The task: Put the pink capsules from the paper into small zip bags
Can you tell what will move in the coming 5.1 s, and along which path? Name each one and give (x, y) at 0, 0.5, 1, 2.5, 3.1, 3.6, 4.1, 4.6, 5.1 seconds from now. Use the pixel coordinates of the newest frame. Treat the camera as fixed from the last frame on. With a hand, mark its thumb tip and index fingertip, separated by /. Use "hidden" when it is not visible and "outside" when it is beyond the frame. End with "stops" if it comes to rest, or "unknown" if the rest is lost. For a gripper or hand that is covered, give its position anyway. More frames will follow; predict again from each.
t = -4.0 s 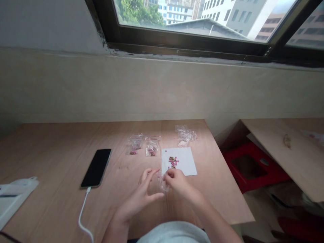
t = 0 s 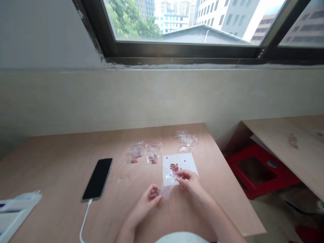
small clear zip bag: (168, 184) (161, 208) (162, 205) (165, 202) (168, 195) (190, 143) hidden hidden hidden
small clear zip bag: (135, 155) (135, 155) (135, 155) (135, 155) (135, 155) (135, 155) (135, 154) (160, 194) (166, 204)
left hand: (162, 195)/(160, 193) (158, 194)/(156, 194) (160, 193)/(160, 199) (160, 193)/(160, 198) (153, 187)/(155, 191) (144, 182)/(146, 183) (134, 150)/(130, 146) (155, 191)/(156, 190) (166, 205)/(164, 212)
right hand: (177, 179)/(176, 175) (171, 197)/(166, 189) (165, 196)/(165, 194) (165, 194)/(167, 195) (172, 178)/(176, 183) (193, 140)/(198, 141) (199, 161)/(202, 159) (162, 181)/(164, 192) (163, 200)/(169, 204)

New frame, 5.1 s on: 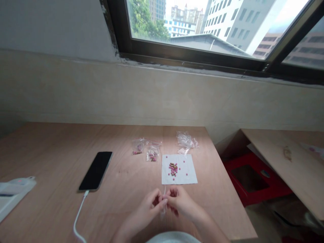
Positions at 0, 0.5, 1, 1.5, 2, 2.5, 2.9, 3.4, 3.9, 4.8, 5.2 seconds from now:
small clear zip bag: (164, 201) (161, 205) (162, 198) (162, 200) (164, 192) (166, 189) (165, 176) (166, 174) (167, 172) (171, 170) (171, 170)
left hand: (166, 200)/(163, 207) (165, 200)/(165, 210) (159, 195)/(157, 205) (162, 199)/(165, 192) (161, 192)/(165, 187) (164, 200)/(164, 176) (163, 184)/(160, 171) (164, 182)/(161, 169) (163, 176)/(160, 166) (170, 171)/(167, 162) (168, 171)/(166, 162)
right hand: (162, 196)/(168, 200) (162, 197)/(165, 205) (164, 198)/(168, 200) (163, 199)/(163, 203) (163, 195)/(163, 196) (172, 187)/(173, 191) (175, 179)/(175, 176) (174, 176)/(175, 179) (175, 175)/(175, 178) (176, 172)/(176, 176) (177, 172)/(176, 176)

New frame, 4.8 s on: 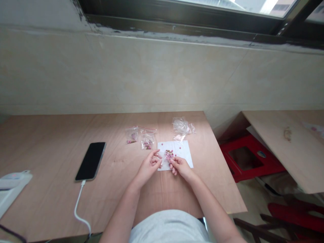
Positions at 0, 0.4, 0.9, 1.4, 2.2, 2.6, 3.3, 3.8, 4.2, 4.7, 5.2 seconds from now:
small clear zip bag: (164, 159) (164, 159) (163, 160) (163, 160) (153, 193) (162, 191) (161, 195) (162, 187) (157, 186) stops
left hand: (162, 160)/(160, 151) (161, 160)/(159, 151) (160, 162)/(158, 153) (159, 162)/(157, 154) (154, 178)/(154, 180) (154, 181)/(154, 184) (159, 177)/(154, 186) (153, 178)/(152, 182) (154, 180)/(154, 183) (154, 179)/(155, 183) (158, 180)/(159, 185)
right hand: (170, 160)/(171, 163) (171, 160)/(171, 163) (171, 161)/(169, 161) (171, 162)/(170, 162) (160, 181)/(160, 170) (160, 174)/(163, 170) (158, 178)/(160, 178) (163, 172)/(168, 174) (161, 178)/(161, 177) (162, 179)/(161, 179) (159, 181)/(160, 180)

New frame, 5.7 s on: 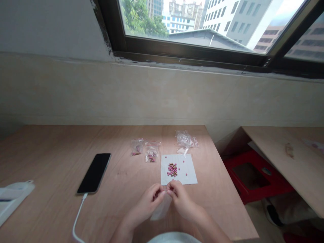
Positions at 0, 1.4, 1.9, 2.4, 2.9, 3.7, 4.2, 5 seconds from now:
small clear zip bag: (161, 205) (159, 204) (185, 147) (182, 146) (182, 146) hidden hidden hidden
small clear zip bag: (151, 153) (151, 153) (151, 153) (152, 151) (150, 160) (157, 215) (157, 208) (158, 211)
left hand: (166, 191)/(165, 199) (163, 188)/(163, 194) (150, 184)/(152, 183) (149, 151)/(154, 148) (148, 158)/(148, 156) (165, 210)/(163, 212) (161, 204)/(155, 206) (159, 210)/(156, 210)
right hand: (168, 191)/(168, 193) (168, 189)/(172, 191) (191, 146)/(196, 146) (195, 168)/(199, 168) (195, 171)/(198, 171) (159, 205)/(160, 209) (159, 200)/(163, 202) (157, 204)/(157, 206)

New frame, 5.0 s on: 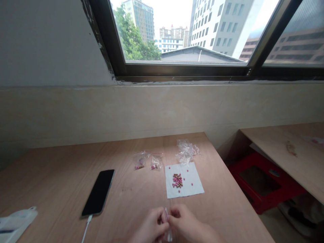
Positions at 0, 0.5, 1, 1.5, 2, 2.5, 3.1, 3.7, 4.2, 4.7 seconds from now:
small clear zip bag: (168, 224) (167, 224) (169, 217) (168, 218) (167, 217) (168, 216) (169, 209) (173, 194) (168, 192) (172, 185)
left hand: (169, 224)/(166, 224) (171, 225)/(167, 223) (172, 218)/(169, 223) (173, 217)/(173, 224) (169, 211)/(165, 219) (170, 216)/(172, 210) (167, 209)/(171, 206) (171, 204)/(170, 189) (171, 200)/(166, 187) (172, 193)/(167, 181)
right hand: (166, 218)/(166, 221) (165, 217)/(165, 225) (165, 210)/(172, 216) (167, 209)/(171, 216) (171, 215)/(174, 215) (168, 214)/(168, 219) (174, 209)/(171, 211) (181, 189)/(182, 188) (178, 193)/(178, 197) (181, 185)/(181, 189)

